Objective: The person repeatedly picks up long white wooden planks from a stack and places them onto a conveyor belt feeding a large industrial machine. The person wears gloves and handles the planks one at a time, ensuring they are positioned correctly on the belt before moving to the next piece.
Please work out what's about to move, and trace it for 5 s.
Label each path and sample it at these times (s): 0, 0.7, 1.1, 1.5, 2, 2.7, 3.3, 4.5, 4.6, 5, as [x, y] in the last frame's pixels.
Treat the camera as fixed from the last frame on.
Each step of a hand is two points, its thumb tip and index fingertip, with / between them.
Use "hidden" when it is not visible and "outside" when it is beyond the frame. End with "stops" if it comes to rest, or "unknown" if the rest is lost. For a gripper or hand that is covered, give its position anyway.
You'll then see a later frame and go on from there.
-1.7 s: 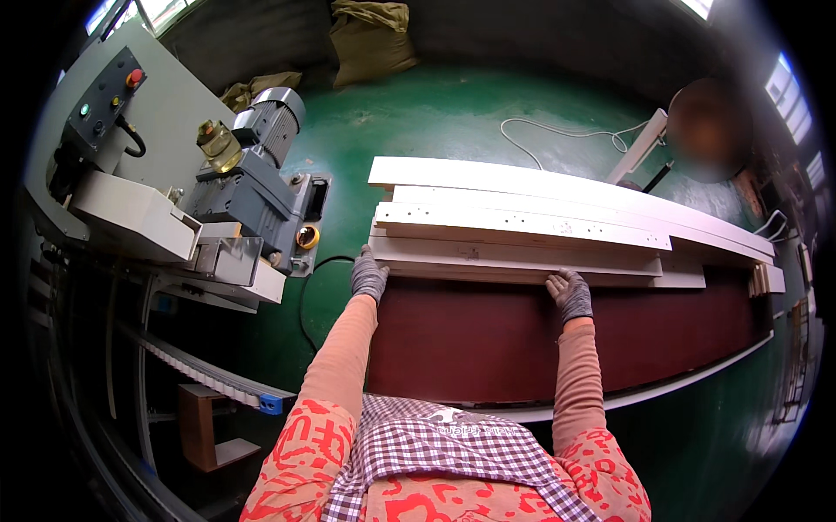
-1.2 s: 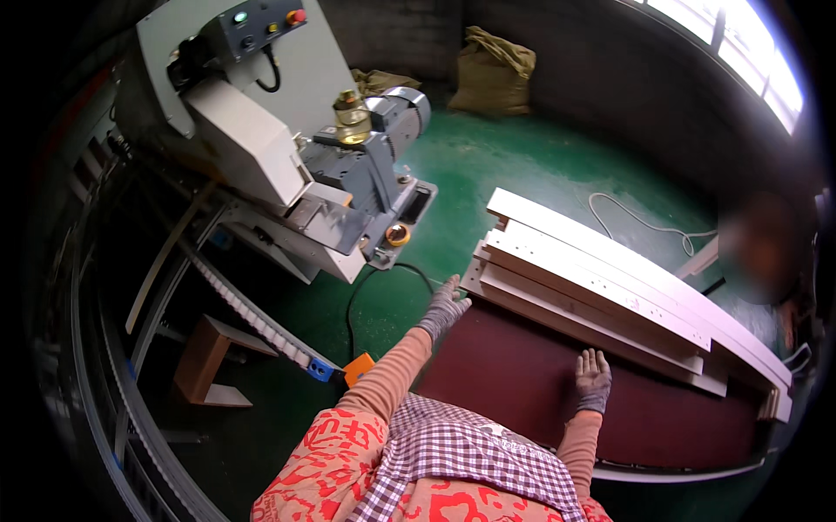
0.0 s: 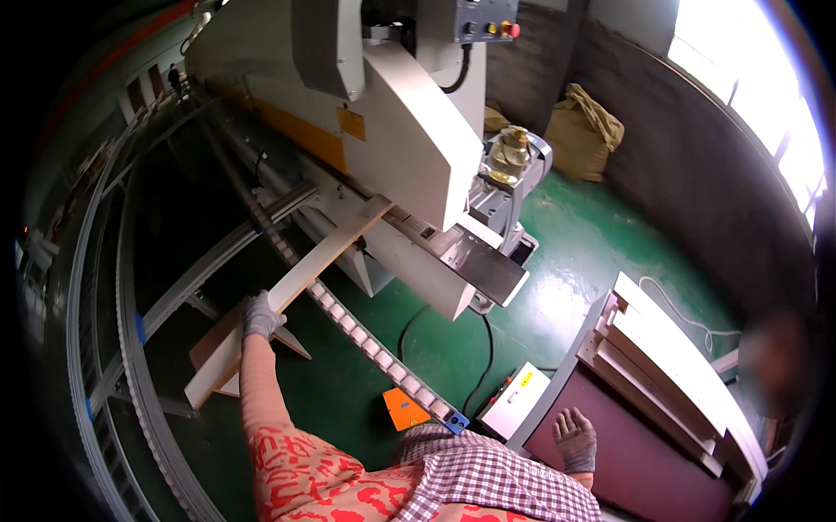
white wooden plank: [293, 283] [527, 378] [645, 419] [690, 415] [677, 406] [665, 394] stops
left hand: [283, 323]/[268, 301] [430, 427]/[426, 393] [542, 411]/[570, 370] [591, 371]/[609, 339] [512, 420]/[519, 404] [441, 428]/[443, 421] [377, 379]/[368, 363] [339, 330]/[315, 305] stops
right hand: [581, 414]/[572, 406] [540, 424]/[512, 401] [632, 414]/[620, 410] [664, 409]/[654, 407] [643, 402]/[643, 408] [627, 402]/[626, 404] [553, 413]/[551, 407] [546, 416]/[546, 416] stops

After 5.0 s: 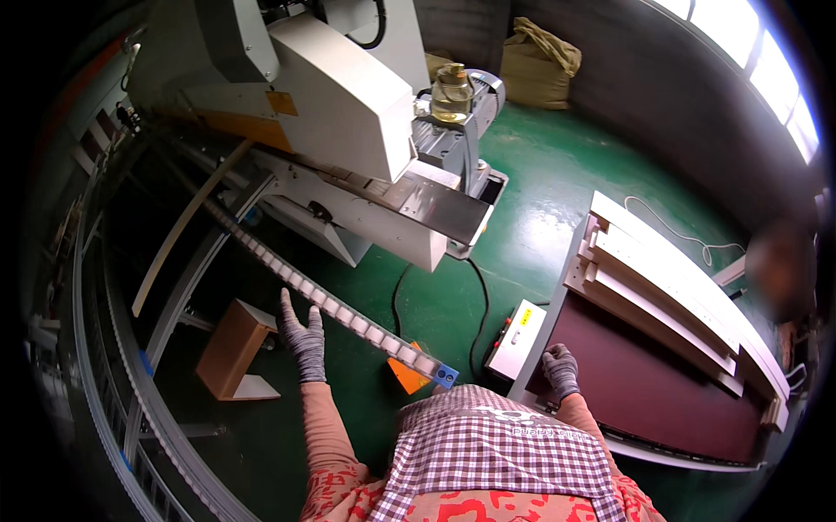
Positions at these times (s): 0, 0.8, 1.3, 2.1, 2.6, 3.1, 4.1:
white wooden plank: [183, 219] [183, 219] [266, 244] [458, 354] [686, 353] [694, 326] [671, 312]
left hand: [313, 309]/[284, 288] [255, 290]/[226, 260] [245, 283]/[223, 254] [318, 414]/[285, 381] [555, 342]/[580, 292] [582, 282]/[593, 244] [552, 382]/[554, 366]
right hand: [545, 354]/[546, 355] [547, 354]/[547, 353] [543, 360]/[544, 358] [490, 390]/[475, 369] [650, 332]/[633, 329] [674, 325]/[664, 325] [557, 359]/[550, 356]

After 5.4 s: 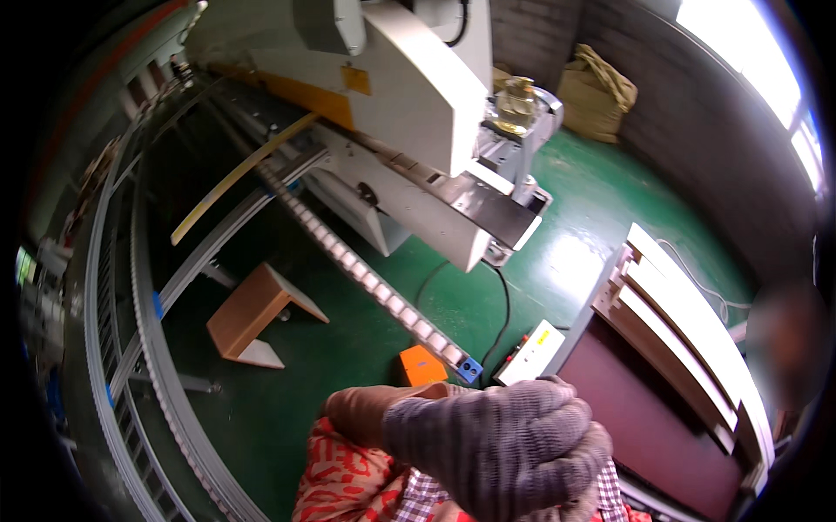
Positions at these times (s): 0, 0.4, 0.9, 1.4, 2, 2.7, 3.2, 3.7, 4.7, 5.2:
white plank with yellow stripe: [238, 174] [238, 174] [276, 208] [285, 261] [415, 350] [682, 350] [676, 346] [673, 339] [682, 342] [682, 342]
left hand: [549, 449]/[555, 431] [417, 413]/[411, 395] [280, 233]/[260, 191] [284, 287]/[274, 266] [346, 398]/[335, 354] [602, 306]/[621, 274] [543, 345]/[551, 318] [487, 387]/[487, 375] [398, 339]/[389, 322] [342, 273]/[312, 247]
right hand: [539, 383]/[534, 379] [534, 381]/[532, 377] [554, 391]/[548, 391] [543, 383]/[539, 382] [527, 386]/[509, 368] [686, 359]/[677, 357] [631, 385]/[625, 379] [656, 331]/[661, 344] [544, 384]/[545, 383] [549, 385]/[549, 384]

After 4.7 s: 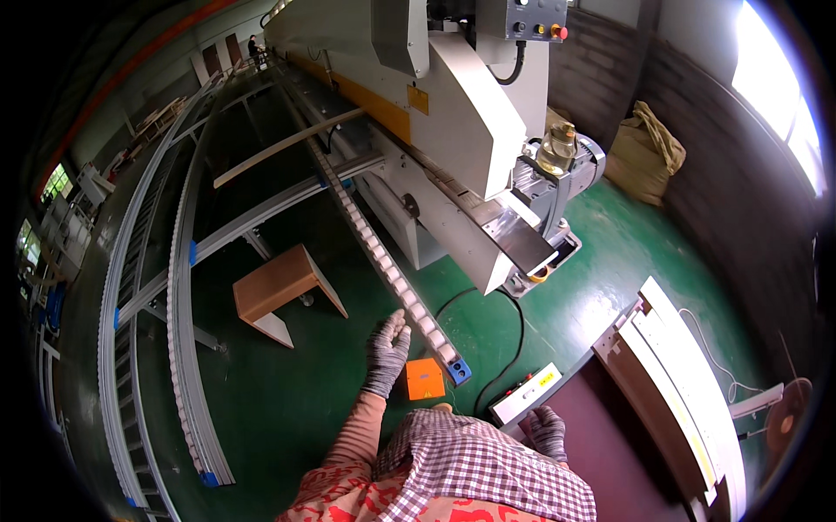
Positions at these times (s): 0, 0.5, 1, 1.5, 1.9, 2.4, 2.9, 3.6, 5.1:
white plank with drilled holes: [285, 144] [285, 144] [285, 144] [363, 177] [406, 197] [489, 278] [595, 423] [638, 433] [638, 433]
left hand: [406, 330]/[403, 312] [374, 260]/[354, 231] [324, 217]/[310, 186] unknown
right hand: [532, 415]/[533, 415] [537, 418]/[538, 418] [533, 418]/[538, 420] [528, 412]/[530, 413] [522, 410]/[527, 410] [502, 416]/[507, 400] [617, 447]/[605, 441] [626, 454]/[625, 450] [537, 415]/[544, 408]

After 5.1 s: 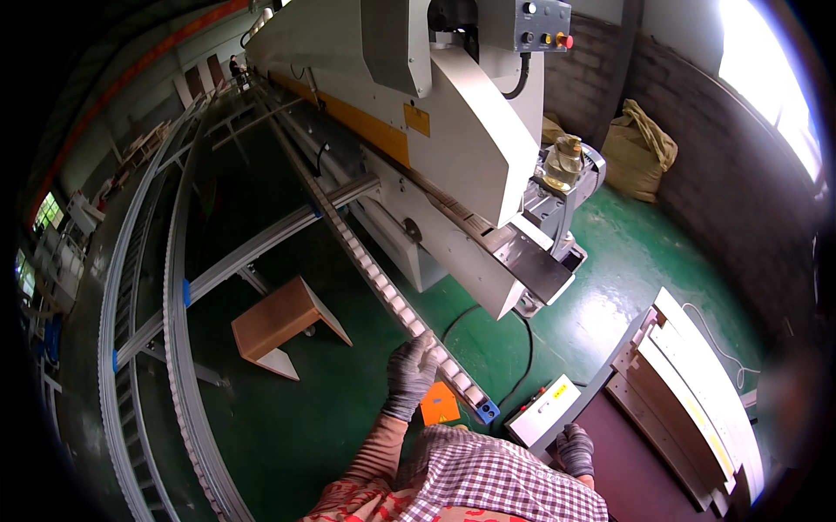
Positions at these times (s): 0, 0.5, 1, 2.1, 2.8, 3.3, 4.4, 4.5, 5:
white plank with drilled holes: [255, 123] [255, 123] [255, 123] [255, 123] [255, 123] [255, 123] [373, 253] [382, 274] [553, 387]
left hand: [432, 351]/[431, 335] [420, 345]/[419, 328] [423, 352]/[420, 336] [430, 355]/[425, 332] [408, 333]/[393, 302] [366, 294]/[351, 260] [326, 285]/[316, 266] [333, 311]/[321, 292] [431, 403]/[437, 362]
right hand: [561, 436]/[567, 429] [553, 439]/[562, 432] [557, 438]/[562, 433] [555, 440]/[559, 433] [558, 435]/[563, 430] [552, 436]/[562, 431] [539, 435]/[545, 434] [535, 432]/[541, 430] [556, 443]/[533, 413]

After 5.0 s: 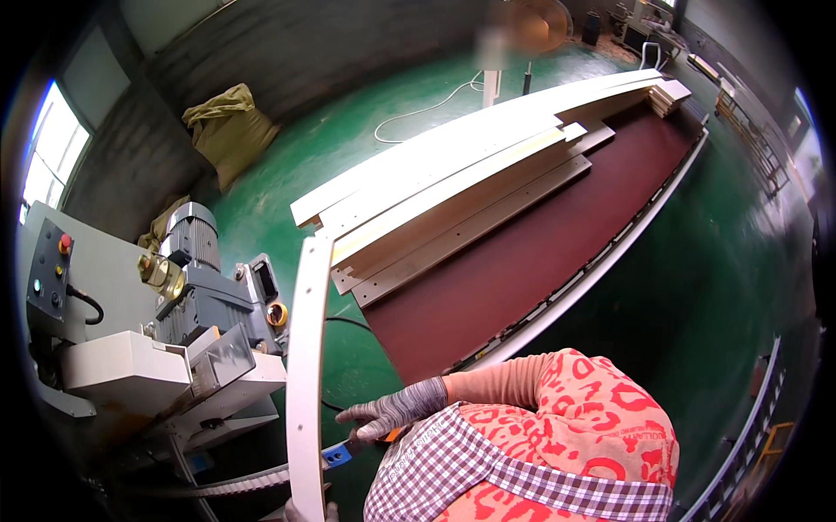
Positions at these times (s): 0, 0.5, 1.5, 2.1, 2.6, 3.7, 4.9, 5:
white plank with drilled holes: [304, 418] [470, 244] [457, 226] stops
white wooden plank: hidden hidden [149, 521] [149, 521] [149, 521] [149, 521] [220, 499] [225, 498]
left hand: [327, 494]/[289, 482] [352, 363]/[329, 329] [366, 434]/[347, 423] [310, 482]/[292, 483] [281, 487]/[262, 490] [263, 513]/[240, 518] outside outside
right hand: [360, 432]/[344, 422] [475, 235]/[468, 246] [440, 309]/[434, 308] [388, 389]/[384, 387] [396, 399]/[395, 392] stops

